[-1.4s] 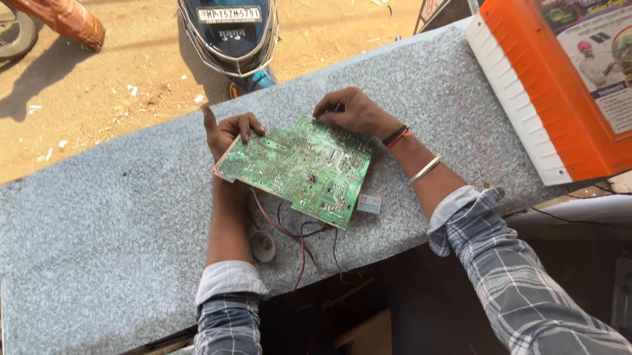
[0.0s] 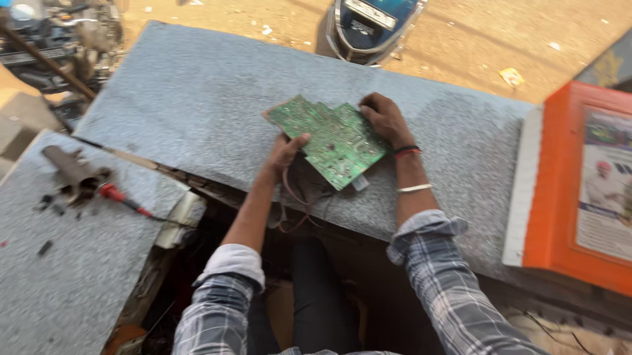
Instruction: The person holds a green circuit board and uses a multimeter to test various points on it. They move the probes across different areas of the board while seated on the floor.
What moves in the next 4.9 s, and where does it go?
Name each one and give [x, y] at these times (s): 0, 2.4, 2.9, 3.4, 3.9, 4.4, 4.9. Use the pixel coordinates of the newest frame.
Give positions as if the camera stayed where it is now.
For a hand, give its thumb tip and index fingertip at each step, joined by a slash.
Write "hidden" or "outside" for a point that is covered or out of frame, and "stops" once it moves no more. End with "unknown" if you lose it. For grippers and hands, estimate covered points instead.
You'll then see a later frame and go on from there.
green circuit board with attached wires: [329, 140] outside outside [28, 294] [74, 288] [74, 280] [44, 284]
left hand: [310, 135]/[311, 128] outside outside [34, 303]/[49, 296] [185, 318]/[167, 292] [33, 312]/[31, 314] [21, 311]/[33, 330]
right hand: [357, 105]/[357, 101] [305, 102]/[302, 102] unknown

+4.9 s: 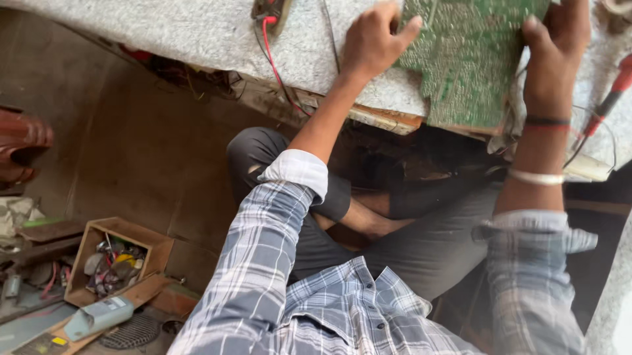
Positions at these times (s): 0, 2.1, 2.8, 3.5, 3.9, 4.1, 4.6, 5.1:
green circuit board with attached wires: [469, 51] [461, 43] [461, 43] [461, 43] [461, 43] [463, 41] [455, 15] [469, 9]
red multimeter probe: hidden [521, 122] [427, 101] [519, 68] [518, 69] [506, 52] [512, 1] [502, 69]
black multimeter probe: hidden hidden hidden [407, 52] [418, 40] [428, 36] [419, 32] [418, 38]
right hand: [527, 31]/outside [502, 98]/[516, 84] [374, 94]/[394, 60] [500, 71]/[518, 72] [513, 70]/[520, 59] [507, 53]/[510, 42] outside [498, 55]/[500, 46]

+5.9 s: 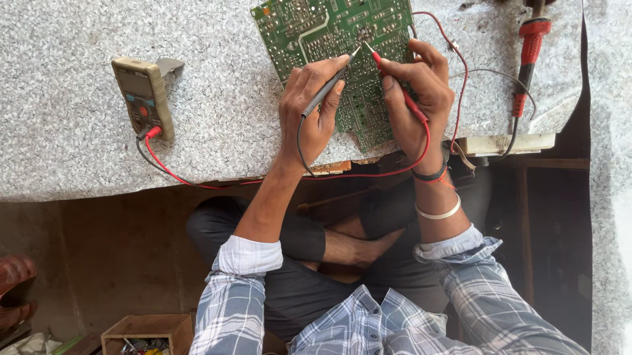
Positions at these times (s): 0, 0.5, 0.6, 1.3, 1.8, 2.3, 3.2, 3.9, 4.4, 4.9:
red multimeter probe: [399, 87] [394, 83] [395, 82] [395, 83] [398, 85] [397, 84] [397, 85] [398, 91] [402, 93] [400, 102]
black multimeter probe: [327, 88] [326, 88] [328, 86] [327, 89] [329, 88] [333, 92] [334, 94] [329, 91] [329, 94] [326, 108]
left hand: [343, 80]/[346, 58] [341, 81]/[343, 55] [341, 80]/[342, 54] [343, 78]/[344, 51] [344, 80]/[345, 51] [348, 83]/[346, 54] [348, 87]/[345, 57] [343, 89]/[340, 60] [344, 91]/[340, 63] [341, 99]/[340, 73]

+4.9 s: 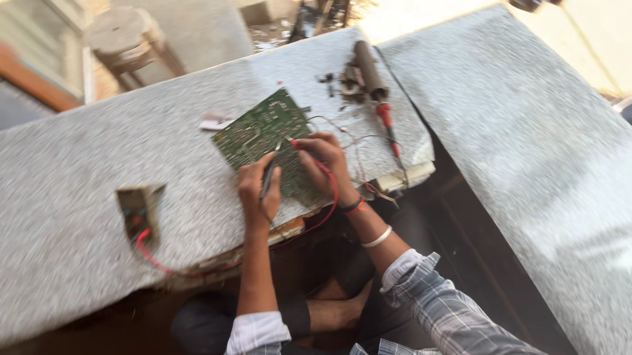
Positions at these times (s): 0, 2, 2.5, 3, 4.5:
red multimeter probe: [312, 159] [294, 175] [300, 176] [314, 161] [294, 164]
right hand: [302, 154]/[297, 142] [285, 170]/[281, 160] [286, 172]/[283, 158] [302, 158]/[297, 147] [280, 160]/[270, 144]

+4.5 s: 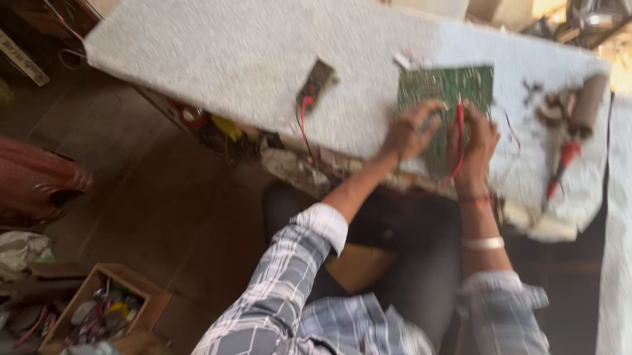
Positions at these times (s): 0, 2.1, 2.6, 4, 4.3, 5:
red multimeter probe: [460, 126] hidden [445, 100] [467, 142] [456, 151] [453, 154]
black multimeter probe: [429, 121] hidden hidden [462, 154] [447, 160] [422, 152]
left hand: [447, 112]/[448, 93] outside [402, 78]/[411, 65] [444, 153]/[449, 125] [437, 157]/[450, 134] [433, 145]/[435, 134]
right hand: [451, 115]/[458, 95] [444, 62]/[456, 57] [440, 96]/[449, 88] [456, 142]/[455, 144] [440, 149]/[445, 146] [425, 160]/[441, 141]

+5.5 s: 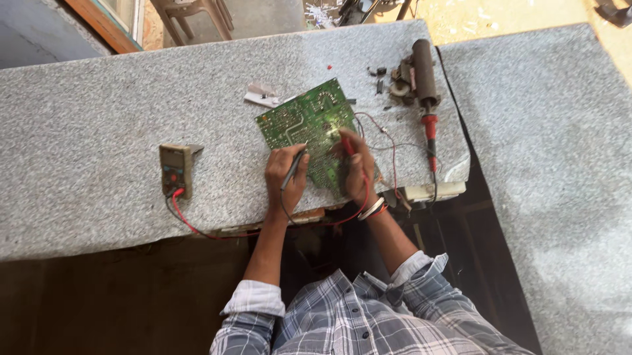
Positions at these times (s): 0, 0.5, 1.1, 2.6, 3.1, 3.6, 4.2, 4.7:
red multimeter probe: [353, 156] [338, 162] [334, 165] [316, 168] [315, 173] [321, 175] [349, 171] [358, 156]
black multimeter probe: [293, 168] [291, 169] [294, 167] hidden hidden [275, 162] [294, 179] [264, 173]
right hand: [356, 155]/[340, 131] [328, 151]/[325, 138] [323, 156]/[323, 143] [306, 160]/[304, 149] [307, 163]/[306, 153] [309, 165]/[308, 157] [335, 159]/[334, 147] [343, 145]/[350, 145]

